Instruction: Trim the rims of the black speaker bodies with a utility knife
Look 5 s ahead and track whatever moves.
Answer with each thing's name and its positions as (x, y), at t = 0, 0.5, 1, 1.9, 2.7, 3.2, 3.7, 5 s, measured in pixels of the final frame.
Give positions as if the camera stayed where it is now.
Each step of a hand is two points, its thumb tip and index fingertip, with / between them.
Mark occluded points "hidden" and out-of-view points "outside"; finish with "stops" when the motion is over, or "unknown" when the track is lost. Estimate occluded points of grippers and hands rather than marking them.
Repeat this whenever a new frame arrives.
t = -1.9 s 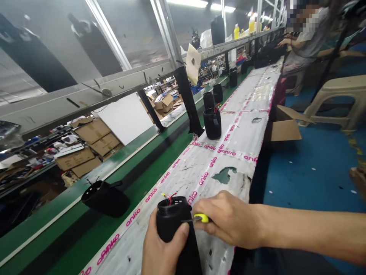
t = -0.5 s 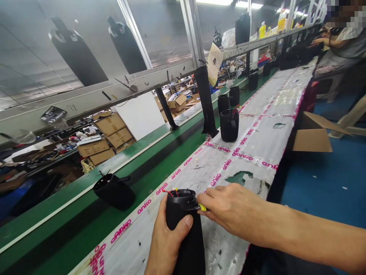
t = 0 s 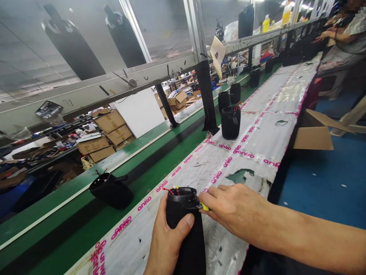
yellow and black utility knife: (204, 207) (205, 208) (206, 207) (207, 210) (207, 193) (197, 209) (198, 209) (214, 223)
black speaker body with wires: (187, 231) (187, 232) (187, 233) (187, 233) (189, 232) (184, 232) (182, 230) (169, 230)
left hand: (191, 209)/(174, 190) (191, 210)/(176, 190) (192, 211)/(178, 190) (194, 213)/(174, 192) (187, 205)/(178, 192) (183, 206)/(170, 197) (180, 205)/(163, 197) (160, 196)/(149, 195)
right hand: (210, 207)/(207, 208) (205, 208)/(207, 207) (208, 208)/(209, 208) (213, 210)/(212, 210) (202, 199)/(205, 199) (195, 213)/(202, 212) (196, 213)/(203, 216) (207, 221)/(203, 221)

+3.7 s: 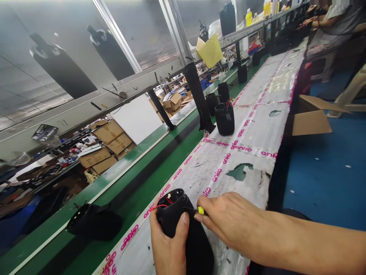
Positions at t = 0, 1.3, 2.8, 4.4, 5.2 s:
yellow and black utility knife: (201, 210) (216, 223) (195, 209) (197, 202) outside
black speaker body with wires: (186, 233) (175, 235) (184, 248) (189, 260) outside
left hand: (182, 209)/(165, 203) (162, 202)/(152, 202) (190, 215)/(172, 201) (178, 208)/(176, 200) outside
right hand: (199, 215)/(206, 217) (208, 222)/(205, 222) (195, 213)/(202, 210) (189, 213)/(183, 195) outside

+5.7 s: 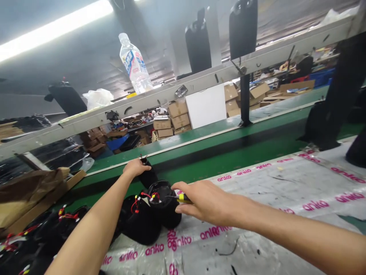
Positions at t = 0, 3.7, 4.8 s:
yellow and black utility knife: (182, 197) outside (337, 224)
black speaker body with wires: (165, 205) hidden (203, 184)
black speaker body with wires: (148, 175) (283, 195) (288, 222)
left hand: (150, 161)/(145, 163) (318, 195)/(277, 176) (327, 220)/(295, 196)
right hand: (179, 210)/(173, 190) outside (349, 236)/(338, 229)

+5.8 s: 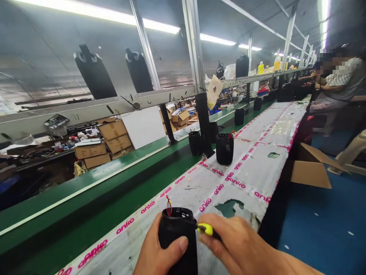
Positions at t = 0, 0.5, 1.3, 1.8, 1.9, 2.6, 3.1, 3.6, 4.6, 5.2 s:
yellow and black utility knife: (206, 228) (201, 213) (198, 226) (201, 227) (202, 228) (195, 228) (193, 226) (195, 218) (185, 232) (187, 231)
black speaker body with wires: (179, 243) (175, 239) (176, 239) (176, 240) (177, 240) (178, 237) (177, 236) (166, 237) (165, 237) (164, 235)
left hand: (186, 230)/(179, 211) (180, 239)/(167, 202) (185, 234)/(177, 209) (185, 235)/(176, 210) (186, 235)/(176, 211) (184, 231)/(169, 211) (176, 223)/(174, 210) (165, 222)/(162, 205) (171, 222)/(151, 206) (164, 213)/(151, 204)
right hand: (206, 228)/(202, 228) (186, 226)/(189, 222) (200, 228)/(200, 229) (203, 228)/(201, 226) (206, 229)/(202, 226) (206, 231)/(201, 231) (193, 231)/(198, 226) (192, 224)/(193, 225) (187, 234)/(188, 234) (185, 232)/(185, 233)

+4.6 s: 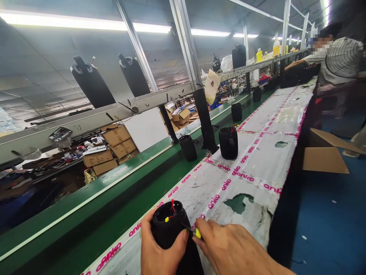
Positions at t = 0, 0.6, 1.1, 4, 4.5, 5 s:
yellow and black utility knife: (197, 233) (198, 232) (191, 226) (195, 223) (176, 153) (172, 161)
black speaker body with wires: (176, 240) (175, 237) (176, 239) (131, 230) (100, 266) (100, 265)
black speaker body with wires: (188, 148) (188, 148) (188, 148) (188, 148) (170, 160) (166, 179)
left hand: (181, 225)/(160, 210) (173, 215)/(159, 207) (175, 218)/(159, 203) (135, 230)/(111, 213) (108, 259)/(76, 243) (173, 229)/(153, 205)
right hand: (199, 235)/(200, 235) (196, 233)/(197, 235) (193, 231)/(193, 233) (180, 227)/(183, 221) (175, 158)/(171, 151) (171, 170)/(173, 169)

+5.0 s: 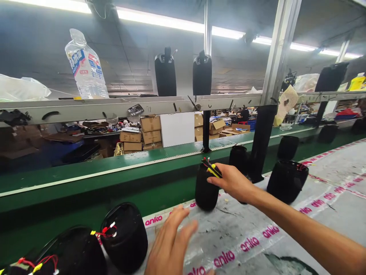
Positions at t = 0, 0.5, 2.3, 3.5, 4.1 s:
yellow and black utility knife: (213, 170) (250, 245) hidden outside outside
black speaker body with wires: (207, 187) (197, 262) (193, 266) (208, 273) (204, 270)
left hand: (212, 251)/(194, 210) (202, 250)/(198, 224) (211, 259)/(186, 219) outside/(203, 224) outside/(201, 226)
right hand: (209, 178)/(212, 178) (245, 251)/(232, 240) unknown

